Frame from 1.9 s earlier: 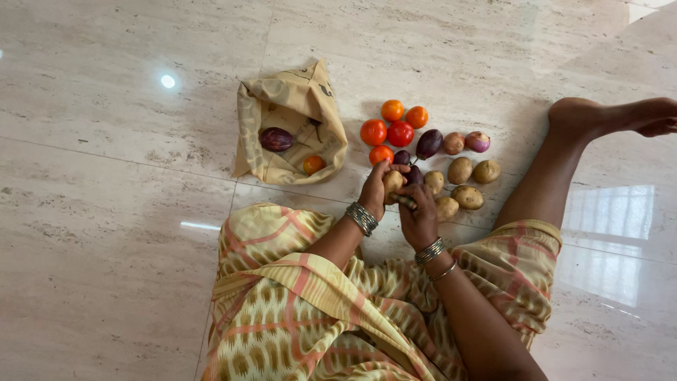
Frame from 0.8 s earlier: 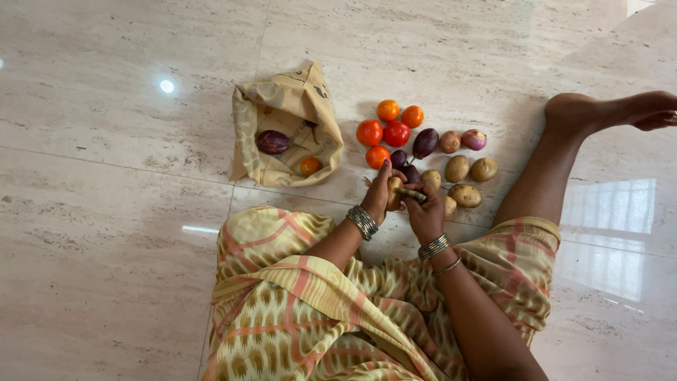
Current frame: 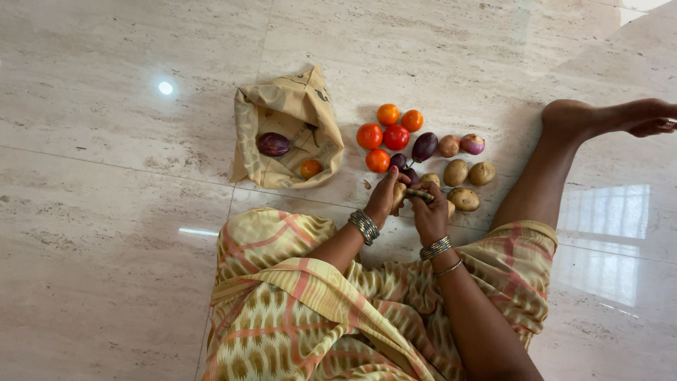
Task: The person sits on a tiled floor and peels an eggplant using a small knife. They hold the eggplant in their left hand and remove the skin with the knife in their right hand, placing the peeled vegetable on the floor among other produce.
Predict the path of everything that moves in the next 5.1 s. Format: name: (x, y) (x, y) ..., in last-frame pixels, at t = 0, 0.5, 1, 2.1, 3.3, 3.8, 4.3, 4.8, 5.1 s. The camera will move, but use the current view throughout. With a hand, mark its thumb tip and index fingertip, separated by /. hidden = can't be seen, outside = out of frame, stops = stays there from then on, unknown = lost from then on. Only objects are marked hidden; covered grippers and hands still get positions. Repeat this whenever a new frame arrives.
light brown potato: (398, 195) (388, 183) (397, 188) (393, 187) (392, 177) (400, 189) (399, 188) (388, 179) (400, 192)
small knife: (417, 194) (396, 206) (411, 196) (410, 194) (401, 201) (415, 191) (413, 191) (394, 205) (415, 191)
left hand: (393, 167)/(408, 182) (375, 156)/(392, 168) (391, 161)/(404, 179) (390, 172)/(401, 175) (381, 163)/(392, 167) (395, 173)/(406, 177) (394, 170)/(407, 178) (376, 159)/(394, 167) (395, 173)/(406, 182)
right hand: (411, 194)/(412, 189) (393, 209)/(394, 198) (406, 197)/(408, 190) (406, 196)/(408, 188) (398, 202)/(400, 193) (413, 194)/(417, 186) (412, 195)/(416, 187) (394, 209)/(395, 197) (414, 193)/(417, 186)

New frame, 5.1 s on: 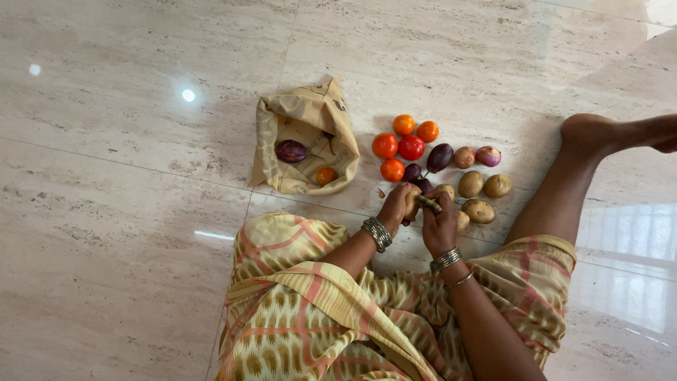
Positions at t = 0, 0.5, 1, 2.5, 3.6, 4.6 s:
light brown potato: (411, 203) (403, 192) (411, 198) (395, 221) (389, 211) (388, 197)
small knife: (426, 202) (411, 213) (423, 205) (404, 230) (405, 210) (399, 208)
left hand: (407, 185)/(418, 194) (398, 175)/(410, 184) (406, 181)/(416, 194) (390, 207)/(400, 214) (385, 194)/(398, 201) (381, 181)/(397, 189)
right hand: (426, 205)/(428, 197) (411, 215)/(410, 203) (421, 208)/(423, 199) (404, 235)/(404, 222) (403, 213)/(404, 201) (397, 214)/(400, 197)

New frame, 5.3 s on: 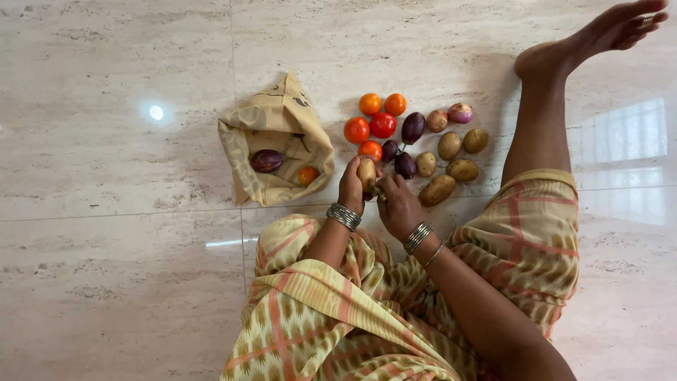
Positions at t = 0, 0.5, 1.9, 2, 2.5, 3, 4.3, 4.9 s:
light brown potato: (367, 174) (375, 181) (371, 174) (371, 173) (377, 184) (454, 161) stops
small knife: (380, 194) (389, 179) (379, 192) (375, 192) (405, 172) (530, 146) (502, 146) (467, 154)
striped purple eggplant: (267, 161) (267, 161) (267, 161) (267, 161) (267, 161) (267, 161) hidden (298, 150)
left hand: (355, 157)/(372, 160) (367, 164)/(384, 169) (364, 159)/(379, 163) (363, 158)/(378, 162) (375, 166)/(388, 169) (461, 172)/(462, 148) (285, 149)/(280, 138) (305, 141)/(302, 144)
right hand: (381, 199)/(379, 184) (391, 188)/(387, 170) (381, 193)/(378, 180) (375, 197)/(373, 183) (401, 176)/(403, 169) (524, 142)/(532, 139) (495, 145)/(504, 140) (459, 155)/(466, 149)

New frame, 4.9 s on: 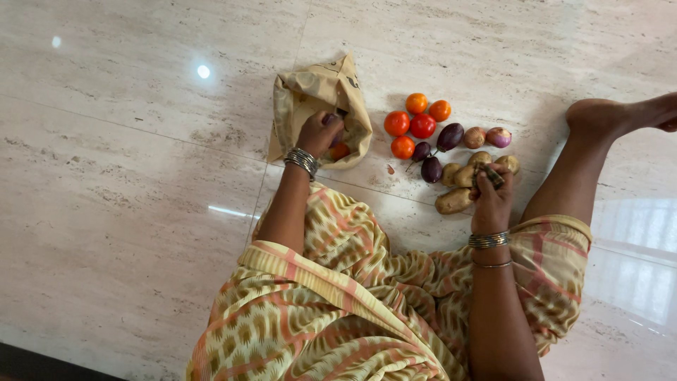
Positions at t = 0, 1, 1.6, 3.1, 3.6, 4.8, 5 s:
small knife: (490, 174) (418, 195) (407, 195) (415, 178) (411, 189) (433, 175) (421, 178)
striped purple eggplant: (332, 127) (403, 172) (397, 171) (397, 170) (401, 170) (409, 188) (402, 185)
left hand: (341, 120)/(338, 123) (399, 155)/(413, 168) (392, 151)/(406, 160) (397, 154)/(407, 160) (397, 151)/(411, 160) (414, 170)/(420, 170) (405, 162)/(412, 171)
right hand: (482, 173)/(490, 169) (418, 196)/(416, 186) (407, 196)/(406, 186) (411, 182)/(414, 174) (412, 191)/(412, 179) (429, 177)/(432, 170) (420, 182)/(423, 173)

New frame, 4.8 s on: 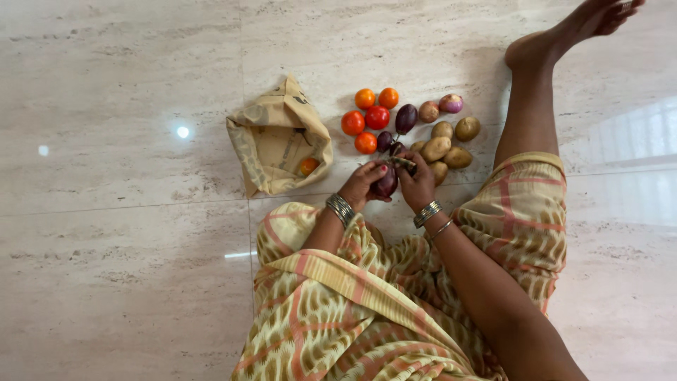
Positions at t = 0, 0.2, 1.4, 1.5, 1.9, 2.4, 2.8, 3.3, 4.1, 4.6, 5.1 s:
small knife: (400, 162) (388, 170) (396, 165) (397, 162) (374, 183) (388, 170) (381, 178) (377, 179) (379, 178) (397, 163) (374, 183)
striped purple eggplant: (384, 181) (378, 180) (382, 178) (382, 176) (371, 168) (379, 176) (376, 170) (373, 169) (375, 167) (380, 176) (371, 166)
left hand: (381, 163)/(389, 161) (372, 158)/(382, 164) (376, 161)/(386, 155) (379, 162)/(387, 155) (365, 155)/(374, 158) (373, 157)/(383, 158) (370, 156)/(379, 158) (370, 156)/(380, 156) (368, 153)/(379, 151) (380, 161)/(387, 157) (365, 151)/(376, 153)
right hand: (396, 165)/(397, 158) (389, 174)/(388, 164) (394, 168)/(394, 159) (393, 167)/(394, 160) (378, 188)/(374, 175) (389, 174)/(388, 164) (382, 182)/(379, 171) (380, 185)/(377, 171) (380, 183)/(378, 173) (393, 167)/(394, 160) (377, 185)/(375, 175)

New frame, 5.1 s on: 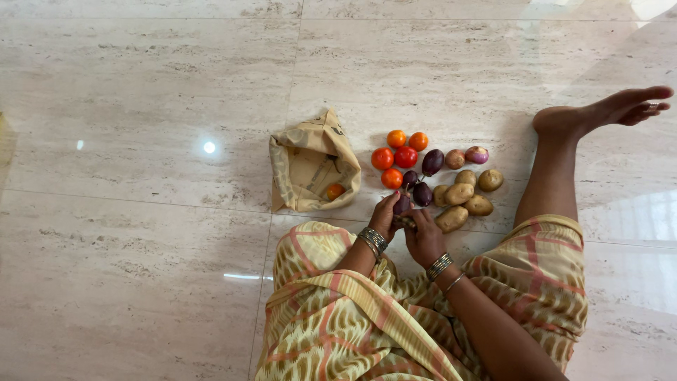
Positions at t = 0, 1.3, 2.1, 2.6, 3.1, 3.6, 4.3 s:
small knife: (405, 221) (405, 218) (403, 219) (419, 206) (425, 200) (423, 206) (424, 198)
right hand: (407, 224)/(407, 214) (406, 222)/(405, 210) (405, 222)/(402, 210) (415, 210)/(415, 202) (422, 204)/(426, 197) (422, 210)/(424, 201) (424, 203)/(426, 196)

